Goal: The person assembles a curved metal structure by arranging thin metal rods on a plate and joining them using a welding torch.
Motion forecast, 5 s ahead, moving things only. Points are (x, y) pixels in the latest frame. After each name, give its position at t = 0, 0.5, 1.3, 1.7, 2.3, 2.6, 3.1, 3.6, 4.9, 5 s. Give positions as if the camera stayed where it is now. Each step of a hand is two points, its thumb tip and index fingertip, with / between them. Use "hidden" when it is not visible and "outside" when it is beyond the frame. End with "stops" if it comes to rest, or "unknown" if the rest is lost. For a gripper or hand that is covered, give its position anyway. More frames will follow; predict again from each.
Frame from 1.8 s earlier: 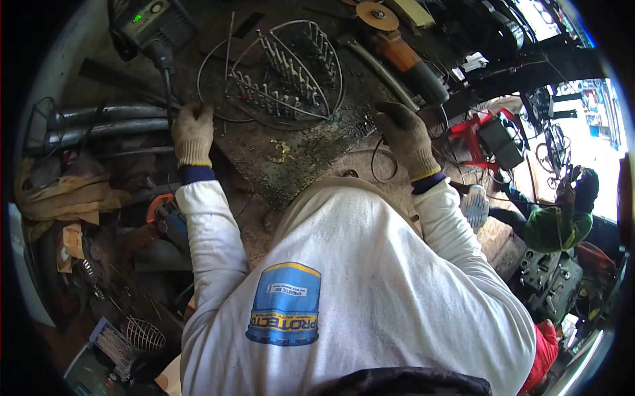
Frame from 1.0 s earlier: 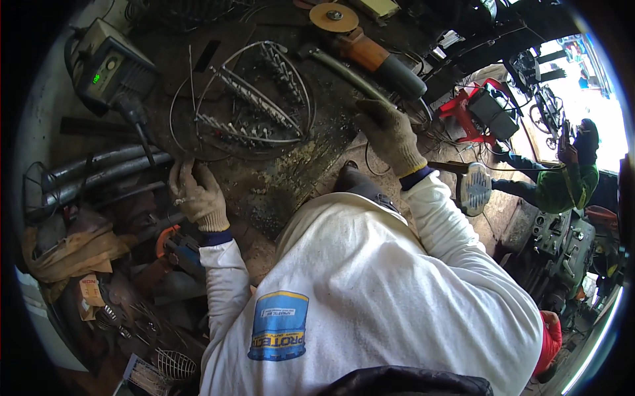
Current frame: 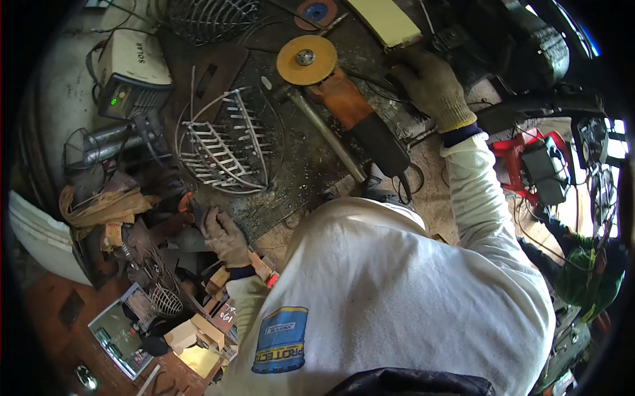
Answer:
orange angle grinder: (343, 100) (343, 100) (343, 100) (343, 100) (343, 100) (340, 100) (373, 92) (412, 101) (338, 84) (340, 84)
left hand: (221, 215)/(216, 209) (223, 212)/(215, 208) (226, 210)/(221, 208) (226, 209)/(221, 206) (228, 211)/(224, 206) (225, 213)/(218, 208) (225, 213)/(219, 208) (228, 211)/(222, 208) (214, 222)/(208, 216) (200, 236)/(198, 230)
right hand: (396, 69)/(394, 56) (278, 22)/(276, 14) (283, 75)/(275, 69) (251, 36)/(251, 25) (403, 82)/(392, 67) (349, 125)/(363, 74) (374, 123)/(380, 83) (418, 128)/(418, 88) (361, 98)/(360, 57) (362, 95)/(366, 59)

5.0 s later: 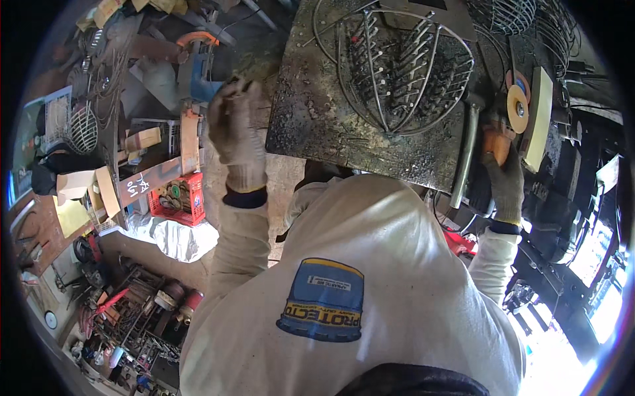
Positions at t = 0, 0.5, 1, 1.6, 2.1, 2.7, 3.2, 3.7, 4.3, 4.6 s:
brown plate with rectangular slot: (427, 8) (427, 8) (427, 8) (435, 3) outside (467, 12) (485, 16) (490, 18) (456, 7) (437, 2)
small flat metal piece: hidden hidden hidden hidden hidden hidden hidden hidden (493, 85) (474, 66)
left hand: (238, 92)/(237, 82) (271, 104)/(261, 88) (292, 28)/(290, 13) (411, 30)/outside (435, 4)/(454, 0) (456, 12)/(475, 14) (476, 6)/(483, 11) (480, 10)/(485, 17) (482, 44)/(513, 44) (419, 104)/(441, 88)
right hand: (485, 154)/(502, 139) (518, 167)/(517, 159) (519, 170)/(520, 158) (503, 193)/(506, 182) (500, 186)/(505, 175) (518, 166)/(524, 155) (436, 26)/(434, 22) (435, 29)/(437, 22) (520, 93)/(523, 90) (469, 117)/(465, 102)

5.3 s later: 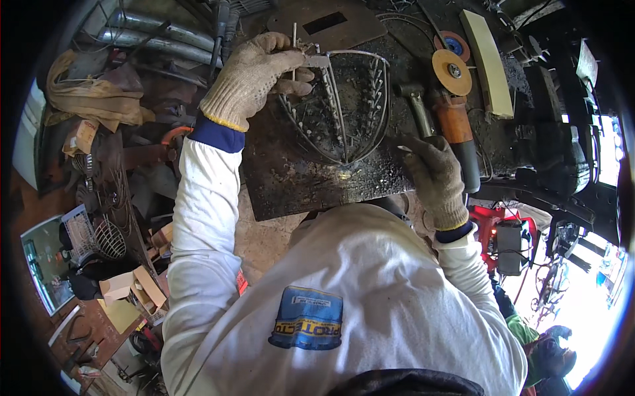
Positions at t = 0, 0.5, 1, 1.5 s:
small white chalk piece: (405, 148) (386, 150) (386, 140) (384, 129)
short metal rod: (295, 48) (285, 59) (292, 55) (293, 55)
left hand: (304, 55)/(302, 51) (292, 60)/(290, 60) (301, 58)/(299, 59) (301, 59)/(299, 59)
right hand: (409, 159)/(403, 141) (394, 157)/(389, 141) (395, 148)/(389, 133) (395, 139)/(387, 121)

